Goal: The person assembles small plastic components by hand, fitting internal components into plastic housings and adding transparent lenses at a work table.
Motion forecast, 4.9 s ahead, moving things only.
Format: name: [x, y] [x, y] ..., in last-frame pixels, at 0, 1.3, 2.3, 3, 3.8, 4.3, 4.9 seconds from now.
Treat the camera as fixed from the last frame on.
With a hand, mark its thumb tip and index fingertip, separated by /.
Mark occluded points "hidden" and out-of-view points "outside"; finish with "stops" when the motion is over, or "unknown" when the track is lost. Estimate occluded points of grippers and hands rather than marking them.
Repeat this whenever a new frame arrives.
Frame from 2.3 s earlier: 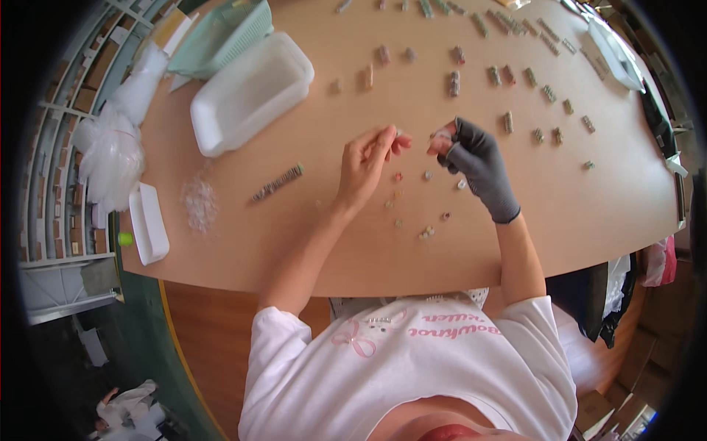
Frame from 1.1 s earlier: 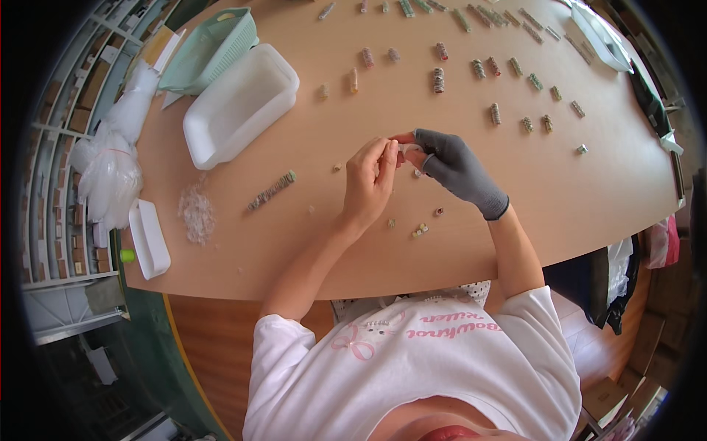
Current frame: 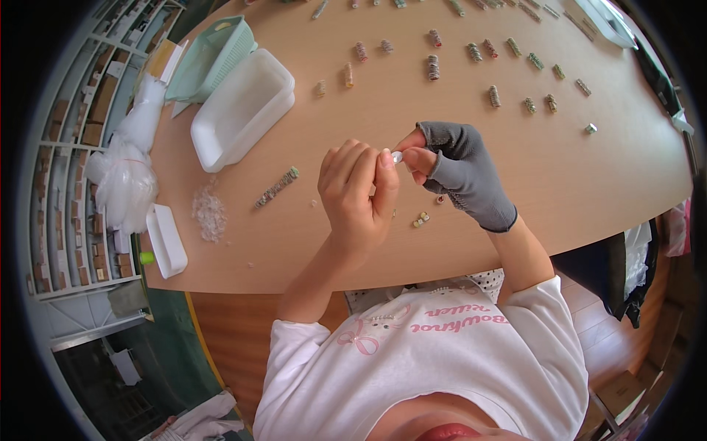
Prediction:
small patterned cap with white back: [397, 158] [429, 180] [479, 226] [482, 225] [456, 193] [497, 132] hidden
left hand: [385, 152]/[381, 175] [422, 186]/[422, 176] [472, 233]/[472, 227] [477, 230]/[479, 220] [451, 188]/[451, 192] [373, 178]/[374, 174] [397, 181]/[394, 177]
right hand: [406, 152]/[397, 161] [438, 185]/[434, 182] [492, 227]/[500, 235] [506, 217]/[493, 204] [467, 199]/[468, 195] [507, 142]/[508, 136] [506, 72]/[503, 60]

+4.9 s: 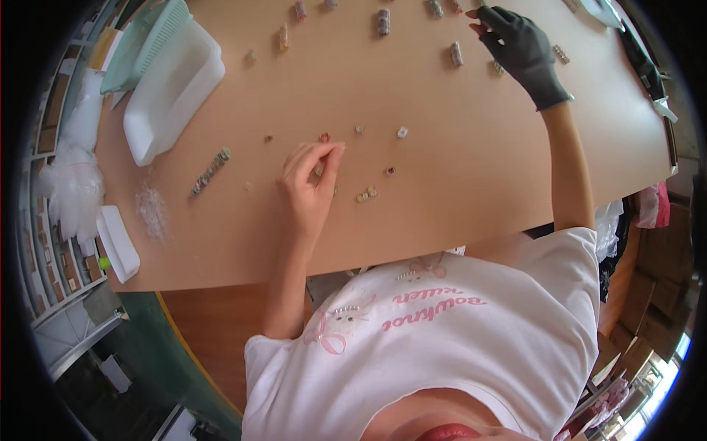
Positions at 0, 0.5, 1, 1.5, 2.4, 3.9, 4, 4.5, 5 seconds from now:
small green cap with white back: [402, 132] [404, 134] [418, 139] [415, 146] [402, 145] [422, 172] [421, 175] [424, 178] [394, 159]
small round white tape roll: hidden hidden hidden hidden hidden [450, 163] [450, 167] [443, 167] [434, 159]
left hand: [340, 152]/[336, 147] [400, 140]/[397, 129] [400, 142]/[405, 136] [404, 151]/[406, 139] [395, 149]/[393, 131] [407, 174]/[408, 153] [409, 178]/[407, 157] [411, 182]/[408, 172] [379, 155]/[381, 145]
right hand: [474, 29]/[471, 16] [454, 154]/[451, 145] [425, 154]/[428, 135] [415, 161]/[426, 148] [417, 160]/[417, 152] [434, 166]/[432, 162] [428, 170]/[424, 164] [425, 177]/[417, 170] [406, 168]/[407, 155]

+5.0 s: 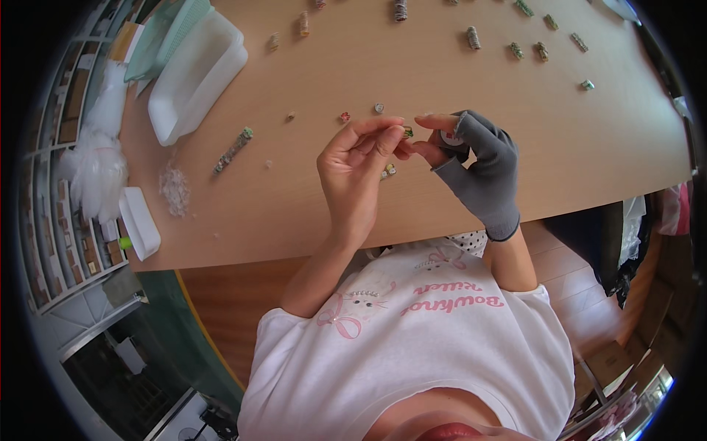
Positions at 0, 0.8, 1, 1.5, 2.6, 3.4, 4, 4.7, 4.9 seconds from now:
small green cap with white back: [408, 132] [428, 166] [446, 171] [482, 166] hidden hidden hidden hidden hidden
small dark red patterned cap: [410, 150] [410, 150] [410, 150] [410, 150] [410, 150] [403, 177] [400, 171] [408, 169] [411, 169]
left hand: [396, 132]/[398, 123] [424, 166]/[422, 160] [437, 175]/[437, 167] [458, 176]/[460, 168] [390, 167]/[389, 145] [385, 176]/[398, 162] [401, 178]/[393, 164] [406, 182]/[400, 162] [404, 182]/[400, 160]
right hand: [424, 146]/[424, 132] [437, 179]/[442, 168] [452, 182]/[465, 178] [489, 178]/[498, 173] [440, 166]/[437, 146] [414, 184]/[405, 163] [416, 181]/[417, 176] [416, 186]/[426, 178] [423, 182]/[428, 176]

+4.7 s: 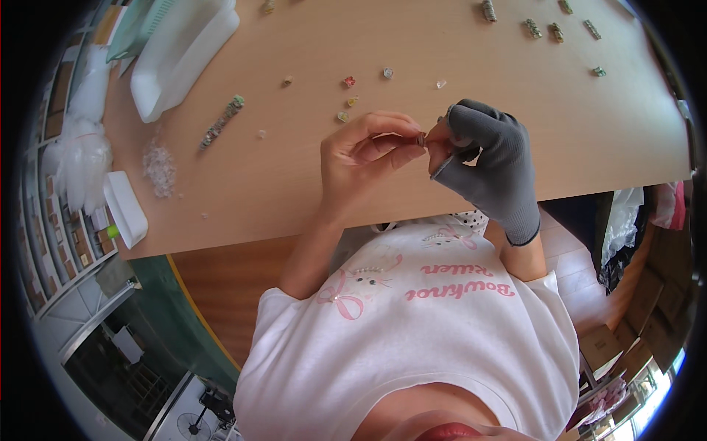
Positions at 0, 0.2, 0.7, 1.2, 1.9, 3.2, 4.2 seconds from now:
small dark red patterned cap: [422, 139] [425, 139] [407, 119] [426, 131] [445, 139] [444, 164] [449, 169]
small round white tape roll: hidden hidden hidden [474, 130] [474, 147] [486, 166] [461, 174]
left hand: [418, 153]/[413, 130] [416, 152]/[413, 129] [398, 125]/[400, 116] [418, 139]/[418, 121] [433, 141]/[445, 125] [439, 177]/[446, 151] [439, 178]/[440, 166]
right hand: [431, 157]/[443, 149] [438, 153]/[443, 148] [457, 144]/[460, 139] [451, 137]/[463, 134] [448, 146]/[457, 137] [481, 169]/[488, 179] [466, 172]/[475, 176]

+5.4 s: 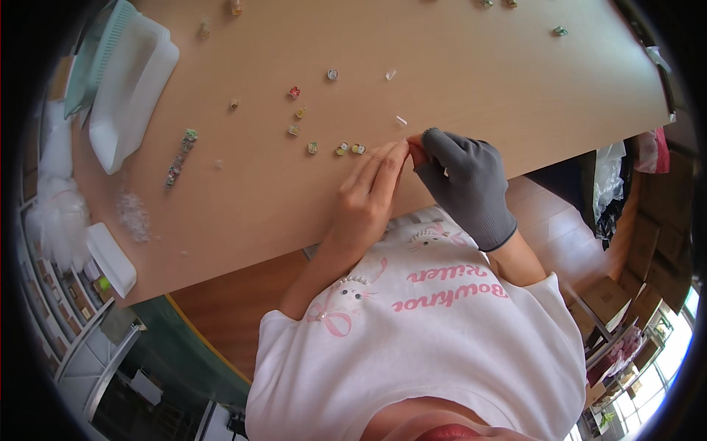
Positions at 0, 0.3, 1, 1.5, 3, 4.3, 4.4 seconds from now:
small dark red patterned cap: hidden hidden hidden [376, 133] [406, 56] hidden hidden
small round white tape roll: hidden hidden hidden hidden [431, 61] [471, 29] [473, 27]
left hand: [396, 161]/[401, 141] [392, 151]/[400, 131] [385, 152]/[390, 127] [378, 139]/[373, 124] [311, 130]/[323, 126] [294, 134]/[297, 122] [305, 131]/[304, 118]
right hand: [416, 156]/[423, 152] [410, 156]/[421, 151] [403, 155]/[406, 140] [410, 174]/[423, 162] [416, 71]/[428, 64] [445, 15]/outside [460, 30]/[463, 16]

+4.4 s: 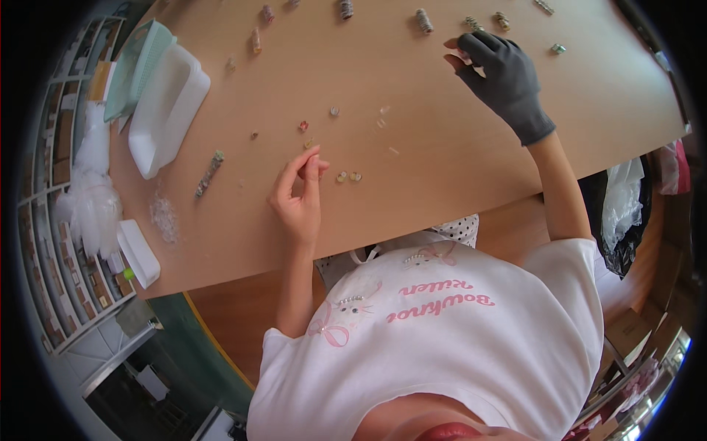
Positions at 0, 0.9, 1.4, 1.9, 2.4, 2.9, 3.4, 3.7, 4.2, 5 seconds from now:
small grey patterned cap: [334, 112] [339, 115] [339, 124] [339, 134] [342, 152] [368, 157] [399, 179] [413, 188] stops
small round white tape roll: [464, 56] [382, 116] [387, 124] [393, 133] [419, 155] [441, 175] [459, 192] [456, 185] [434, 191] [429, 188]
left hand: [315, 159]/[314, 148] [344, 121]/[333, 111] [346, 137]/[344, 112] [340, 139]/[338, 125] [337, 149]/[347, 139] [366, 171]/[359, 144] [407, 196]/[419, 177] [407, 199]/[411, 177] [414, 200]/[408, 188] [411, 195]/[406, 189]
right hand: [452, 60]/[453, 46] [372, 121]/[370, 114] [359, 136]/[365, 126] [376, 143]/[382, 129] [365, 161]/[368, 137] [381, 169]/[380, 149] [463, 192]/[460, 180] [456, 186]/[461, 193] [434, 187]/[449, 202] [438, 185]/[437, 188]

